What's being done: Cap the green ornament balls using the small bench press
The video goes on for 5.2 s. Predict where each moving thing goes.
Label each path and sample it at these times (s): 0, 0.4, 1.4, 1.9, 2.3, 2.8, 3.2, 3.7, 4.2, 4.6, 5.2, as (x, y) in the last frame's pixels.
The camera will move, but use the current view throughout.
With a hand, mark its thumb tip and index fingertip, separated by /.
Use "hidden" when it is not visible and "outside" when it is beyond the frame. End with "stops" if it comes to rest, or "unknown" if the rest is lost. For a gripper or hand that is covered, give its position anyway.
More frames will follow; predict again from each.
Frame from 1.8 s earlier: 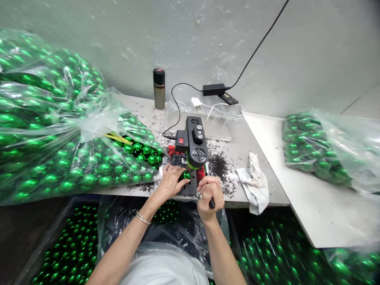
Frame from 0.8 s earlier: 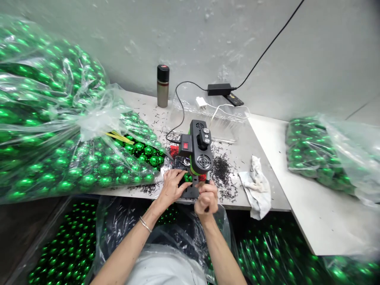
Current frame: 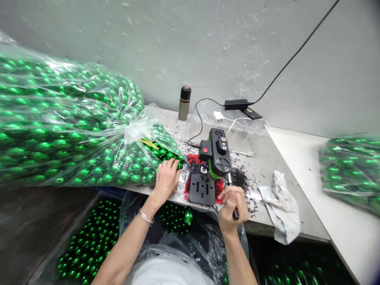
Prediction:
bench press lever with black grip: (234, 208) (233, 209) (233, 211) (228, 212) (226, 211) (242, 207) (234, 209) stops
green ornament ball: hidden (185, 170) (206, 183) (206, 184) (205, 183) (200, 191) (188, 198) hidden hidden hidden hidden
green ornament ball: hidden hidden hidden hidden hidden hidden hidden (188, 174) (199, 183) (201, 182) (196, 185)
left hand: (183, 171)/(182, 165) (186, 166)/(186, 165) (205, 186)/(204, 179) (206, 190)/(205, 181) (205, 190)/(205, 181) (199, 197)/(201, 185) (182, 163)/(182, 157) (190, 171)/(191, 169) (203, 181)/(201, 176) (204, 185)/(202, 177) (200, 186)/(197, 179)
right hand: (231, 194)/(222, 204) (229, 195)/(221, 205) (228, 196)/(221, 204) (224, 202)/(217, 206) (224, 204)/(216, 206) (236, 191)/(227, 202) (231, 194)/(222, 205) stops

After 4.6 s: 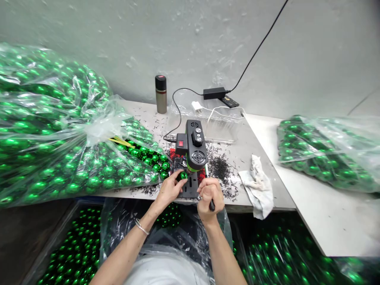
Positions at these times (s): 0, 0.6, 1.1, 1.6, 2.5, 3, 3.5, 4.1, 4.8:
bench press lever with black grip: (211, 200) (212, 200) (214, 198) (218, 186) stops
green ornament ball: (183, 176) (178, 180) (174, 192) (182, 212) (198, 230) hidden hidden hidden hidden
green ornament ball: hidden hidden hidden hidden hidden hidden (169, 165) (194, 187) (194, 187)
left hand: (187, 179)/(185, 171) (182, 180)/(180, 174) (175, 192)/(179, 186) (184, 212)/(190, 202) (194, 228)/(198, 212) (162, 179)/(164, 172) (170, 167)/(169, 162) (159, 192)/(164, 195) (176, 200)/(180, 206)
right hand: (206, 187)/(200, 197) (207, 186)/(201, 197) (209, 184)/(201, 189) (194, 220)/(195, 206) (194, 230)/(195, 217) unknown

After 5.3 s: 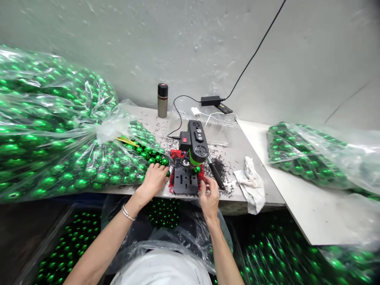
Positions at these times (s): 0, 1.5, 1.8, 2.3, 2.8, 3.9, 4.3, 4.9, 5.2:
green ornament ball: hidden (153, 188) (167, 197) (176, 204) (185, 206) hidden hidden hidden hidden
green ornament ball: hidden hidden hidden hidden hidden (166, 166) (167, 168) (172, 182) (173, 187)
left hand: (167, 176)/(169, 172) (154, 195)/(156, 178) (167, 203)/(167, 182) (175, 209)/(176, 189) (169, 202)/(170, 188) (168, 170)/(169, 164) (170, 172)/(169, 163) (175, 189)/(174, 176) (175, 192)/(176, 181)
right hand: (203, 181)/(203, 176) (168, 178)/(166, 169) (172, 200)/(174, 188) (174, 209)/(177, 193) (192, 205)/(183, 199) unknown

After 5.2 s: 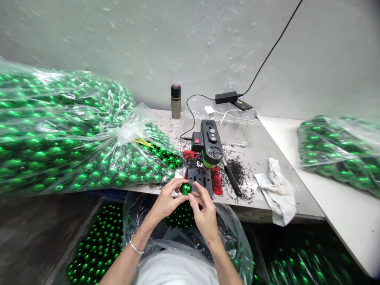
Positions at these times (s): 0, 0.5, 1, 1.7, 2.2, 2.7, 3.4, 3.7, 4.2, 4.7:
bench press lever with black grip: (232, 180) (232, 180) (232, 180) (232, 180) (232, 180) (232, 180) (228, 195) (227, 196) (226, 197) (231, 190)
green ornament ball: (186, 188) (191, 192) (193, 194) (189, 179) (202, 177) (202, 177) (201, 175) (200, 174) (197, 177) (181, 222)
left hand: (188, 194)/(189, 183) (192, 198)/(193, 187) (194, 200)/(196, 189) (186, 178)/(189, 177) (200, 180)/(197, 173) (202, 183)/(200, 174) (204, 182)/(201, 174) (204, 182)/(201, 173) (205, 181)/(202, 173) (181, 169)/(184, 163)
right hand: (191, 195)/(192, 183) (193, 196)/(192, 185) (196, 196)/(194, 187) (201, 202)/(195, 201) (212, 207)/(205, 205) (226, 198)/(221, 193) (223, 183)/(219, 192) unknown

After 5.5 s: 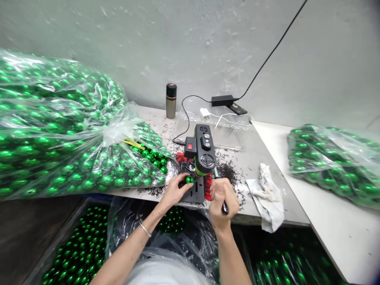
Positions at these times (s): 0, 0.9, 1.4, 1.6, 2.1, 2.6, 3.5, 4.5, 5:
bench press lever with black grip: (223, 203) (221, 206) (213, 208) (212, 207) (227, 199) (222, 202) (222, 203) (218, 208) (213, 208)
green ornament ball: (189, 180) (193, 182) (193, 182) (193, 182) (187, 195) hidden hidden hidden hidden
green ornament ball: hidden hidden hidden hidden hidden hidden (184, 178) (193, 182) (193, 182)
left hand: (191, 183)/(190, 175) (195, 186)/(194, 178) (196, 186)/(194, 178) (196, 186)/(194, 178) (192, 201)/(189, 186) (167, 174)/(170, 169) (188, 180)/(187, 173) (195, 186)/(193, 178) (195, 186)/(194, 178)
right hand: (217, 187)/(213, 200) (215, 192)/(209, 203) (213, 200)/(204, 203) (210, 198)/(203, 202) (222, 181)/(213, 193) (219, 186)/(210, 196) (217, 187)/(209, 198) (215, 193)/(207, 202) (212, 199)/(204, 201)

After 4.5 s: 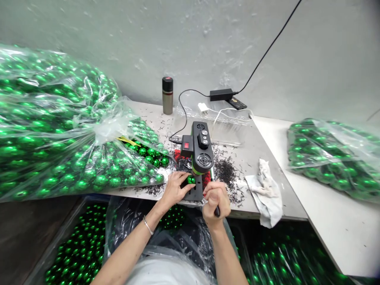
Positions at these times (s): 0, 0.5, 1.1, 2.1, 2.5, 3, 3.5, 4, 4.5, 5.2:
bench press lever with black grip: (216, 207) (211, 207) (228, 196) (220, 203) (223, 200) (222, 202) (211, 207) (212, 207) (223, 201) (220, 202)
green ornament ball: (191, 180) (191, 180) (187, 189) hidden hidden hidden hidden hidden hidden hidden
green ornament ball: hidden hidden hidden (175, 172) (190, 180) (191, 180) (192, 180) (191, 181) (176, 225) hidden
left hand: (193, 183)/(192, 176) (193, 183)/(192, 176) (189, 196)/(189, 184) (176, 169)/(176, 166) (192, 183)/(191, 174) (193, 183)/(193, 175) (194, 184)/(192, 176) (194, 183)/(193, 175) (183, 212)/(181, 192) (173, 162)/(173, 155)
right hand: (213, 192)/(205, 201) (210, 198)/(202, 200) (221, 179)/(213, 194) (216, 186)/(207, 196) (217, 182)/(210, 195) (217, 184)/(208, 194) (210, 197)/(202, 201) (212, 195)/(204, 202) (220, 183)/(210, 197) (216, 185)/(207, 194)

